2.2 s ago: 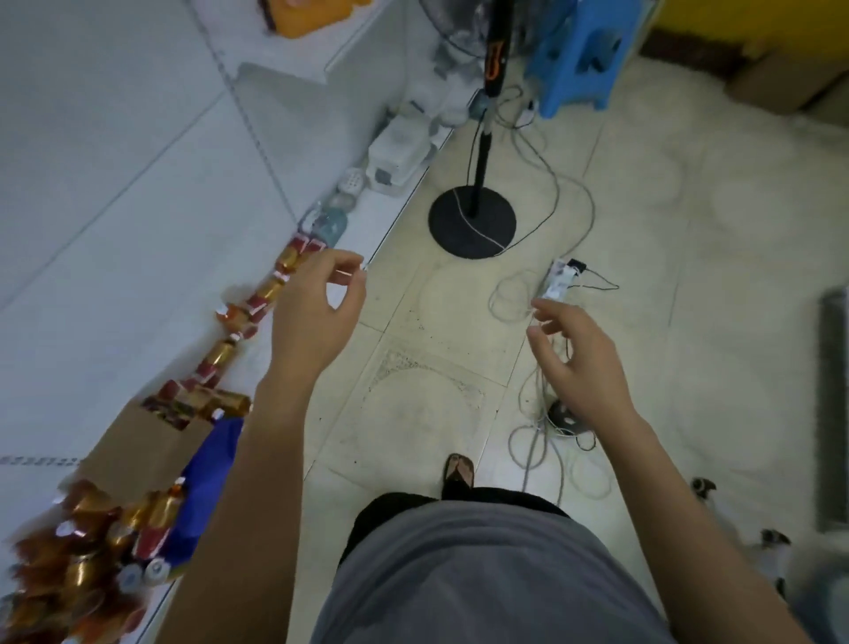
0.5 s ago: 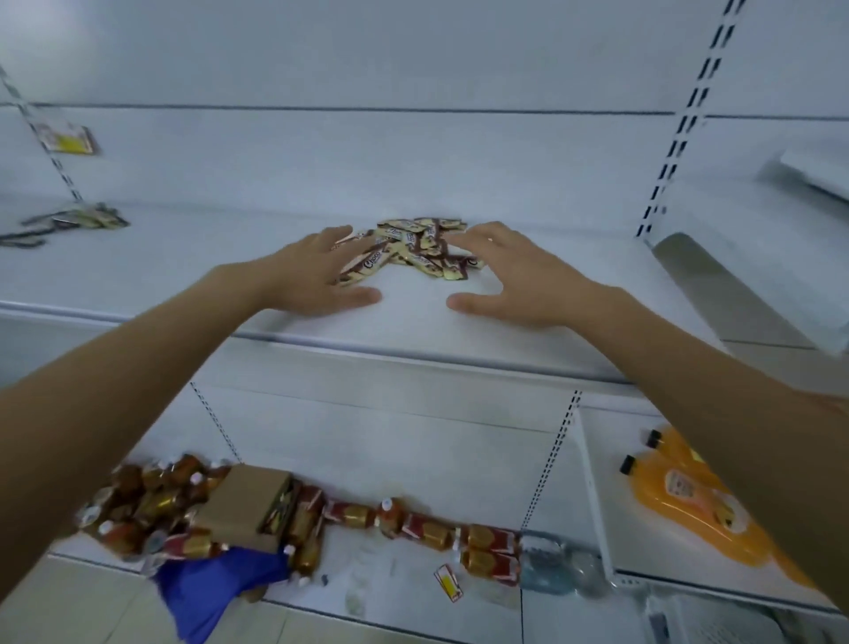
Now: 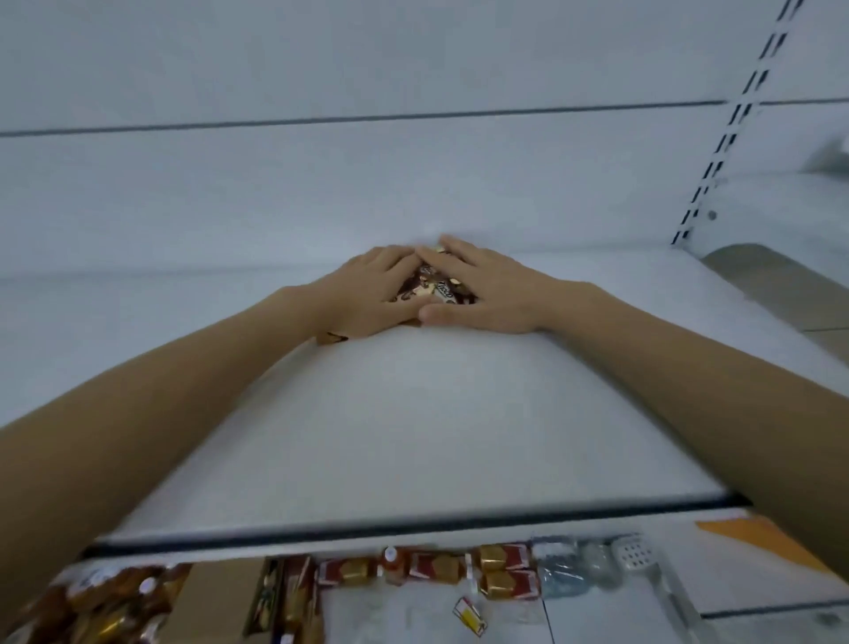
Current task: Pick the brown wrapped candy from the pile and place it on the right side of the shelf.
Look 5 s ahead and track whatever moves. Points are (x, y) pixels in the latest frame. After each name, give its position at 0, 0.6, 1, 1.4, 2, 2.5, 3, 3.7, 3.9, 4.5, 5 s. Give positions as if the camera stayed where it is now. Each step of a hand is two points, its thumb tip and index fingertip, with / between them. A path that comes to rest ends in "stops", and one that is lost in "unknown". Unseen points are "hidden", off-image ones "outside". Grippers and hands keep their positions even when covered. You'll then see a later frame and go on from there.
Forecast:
bunch of brown and gold Choco candies: (405, 289) (377, 249) (366, 239) (326, 266) (370, 349) (384, 342) (328, 272) outside hidden hidden hidden
bunch of brown and gold Choco candies: (451, 285) (461, 279) (462, 280) (486, 247) (490, 237) (495, 237) (501, 229) outside outside outside hidden
left hand: (440, 299)/(429, 251) (414, 245)/(395, 231) (387, 211)/(387, 206) (345, 150)/(342, 215) (385, 272)/(387, 260) (411, 371)/(397, 349) (360, 239)/(375, 189) unknown
right hand: (420, 316)/(419, 244) (444, 288)/(430, 261) (444, 295)/(443, 262) (459, 238)/(464, 240) (466, 230)/(466, 225) (471, 226)/(473, 223) (477, 214)/(479, 214) outside outside outside unknown

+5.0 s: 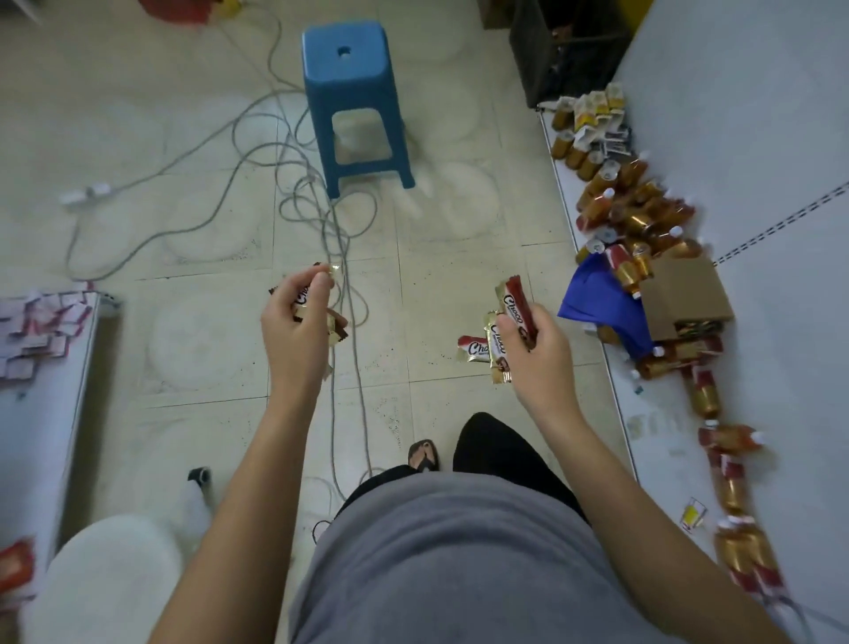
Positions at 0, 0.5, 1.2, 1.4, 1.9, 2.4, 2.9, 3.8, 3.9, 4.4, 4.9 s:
bunch of brown and gold Choco candies: (316, 308) (353, 118) outside outside outside outside outside outside outside outside hidden
bunch of brown and gold Choco candies: (505, 329) (508, 133) (666, 53) (763, 52) outside outside outside outside outside outside hidden
left hand: (322, 275)/(332, 270) (363, 80)/(371, 82) outside outside outside outside outside outside outside outside outside
right hand: (501, 312)/(497, 307) (503, 113)/(502, 115) (680, 34)/(677, 38) (785, 27)/(787, 33) outside outside outside outside outside outside (806, 105)/(837, 97)

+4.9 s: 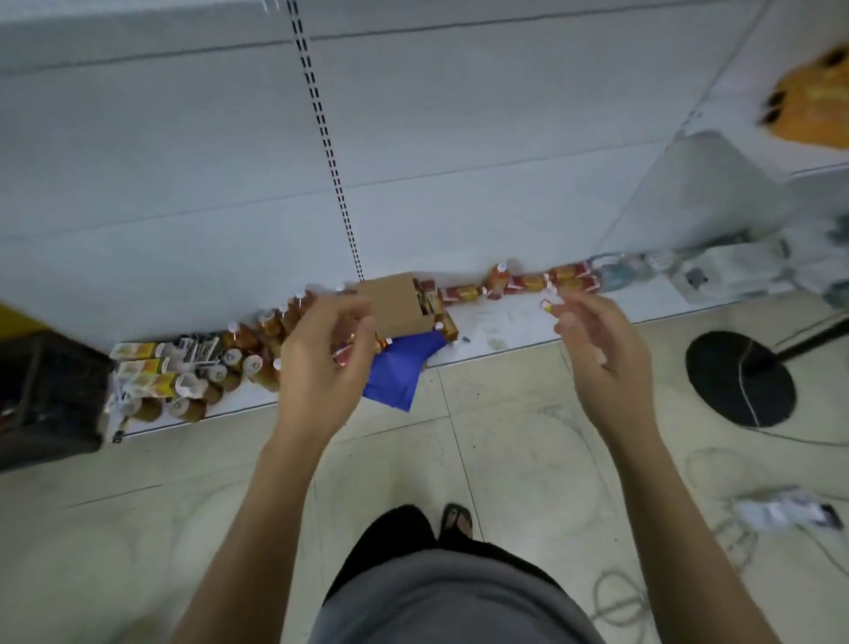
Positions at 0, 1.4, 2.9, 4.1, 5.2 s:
left hand: (368, 315)/(375, 299) outside outside outside outside
right hand: (564, 312)/(555, 289) outside outside outside outside

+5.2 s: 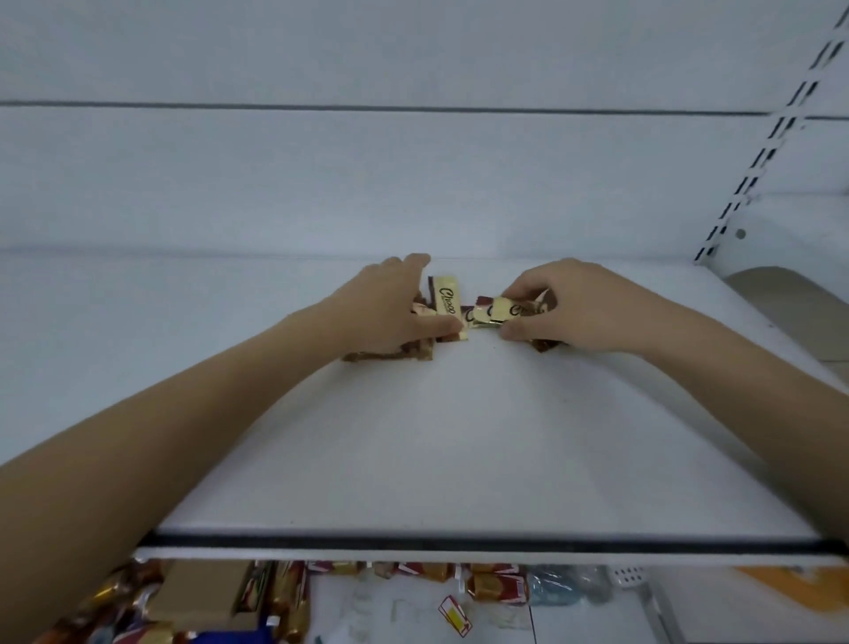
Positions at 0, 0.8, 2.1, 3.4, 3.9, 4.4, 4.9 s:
bunch of brown and gold Choco candies: (427, 319) (364, 250) (386, 244) outside hidden hidden hidden
bunch of brown and gold Choco candies: (515, 316) (523, 258) (520, 287) outside outside hidden hidden
left hand: (464, 321)/(431, 251) (424, 261)/(375, 259) (399, 256)/(402, 209) outside unknown
right hand: (492, 329)/(493, 307) (504, 245)/(508, 274) (504, 250)/(497, 269) outside outside unknown

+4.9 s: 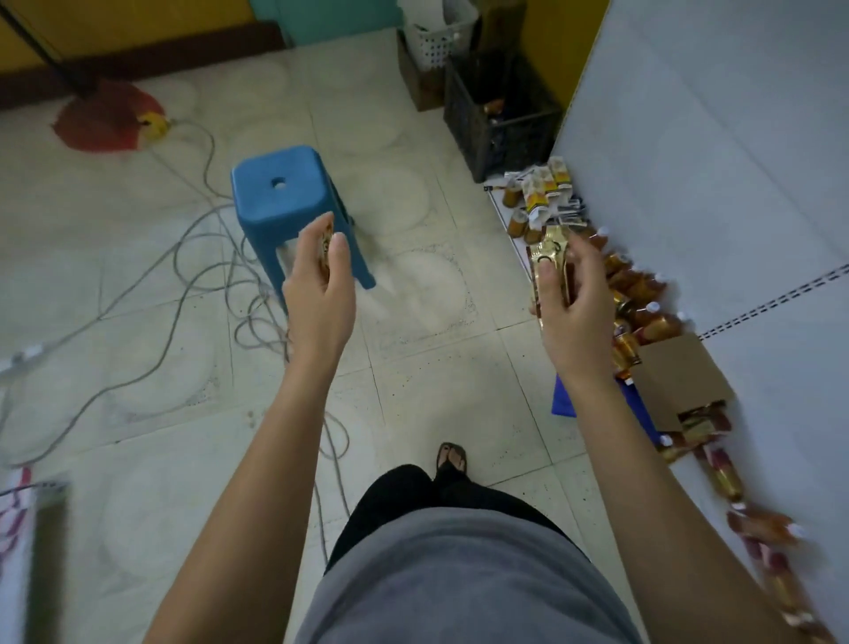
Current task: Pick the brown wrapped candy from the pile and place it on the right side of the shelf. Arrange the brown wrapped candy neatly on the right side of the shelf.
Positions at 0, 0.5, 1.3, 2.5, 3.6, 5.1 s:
bunch of brown and gold Choco candies: (324, 250) (599, 91) outside outside outside outside
bunch of brown and gold Choco candies: (550, 268) (781, 224) hidden outside outside outside
left hand: (334, 231)/(334, 212) (635, 78)/(643, 55) outside outside outside outside
right hand: (544, 261)/(561, 231) (779, 248)/(824, 237) unknown

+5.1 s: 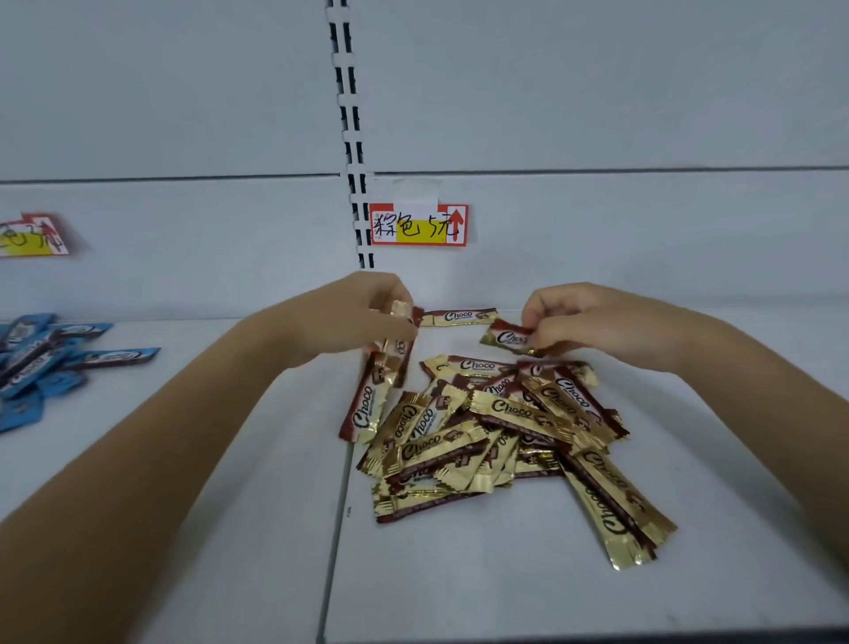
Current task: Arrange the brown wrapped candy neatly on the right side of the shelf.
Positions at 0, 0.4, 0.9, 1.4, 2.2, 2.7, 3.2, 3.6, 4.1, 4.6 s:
brown and gold Choco candy: (393, 345) (492, 297) (526, 316) (528, 315) (524, 316) (524, 316) (524, 316) (524, 316) hidden hidden
brown and gold Choco candy: (517, 340) (588, 298) (589, 321) (589, 313) (591, 314) (592, 314) (592, 314) hidden hidden hidden
brown and gold Choco candy: (467, 368) (467, 368) (467, 368) (467, 368) (454, 345) (399, 347) (400, 334) (407, 334) hidden hidden
brown and gold Choco candy: hidden (551, 374) (551, 374) (551, 374) (554, 350) (470, 346) (464, 333) stops
brown and gold Choco candy: hidden hidden hidden hidden (451, 397) (451, 397) (451, 397) (458, 404) (439, 333) (416, 314)
brown and gold Choco candy: hidden hidden hidden hidden (504, 387) (504, 387) (504, 387) (514, 385) (523, 331) (530, 318)
left hand: (418, 332)/(411, 326) (485, 284)/(484, 264) (506, 306)/(514, 310) (503, 310)/(514, 312) (444, 343)/(448, 334) (402, 348)/(410, 342) (413, 331)/(423, 326) (454, 394)/(459, 389) (415, 312)/(437, 297) (451, 345)/(437, 336)
right hand: (522, 345)/(519, 342) (597, 293)/(588, 296) (602, 319)/(579, 319) (592, 310)/(577, 310) (545, 354)/(533, 356) (467, 346)/(453, 345) (471, 321)/(457, 313) (513, 384)/(507, 382) (521, 319)/(512, 322) (534, 310)/(523, 313)

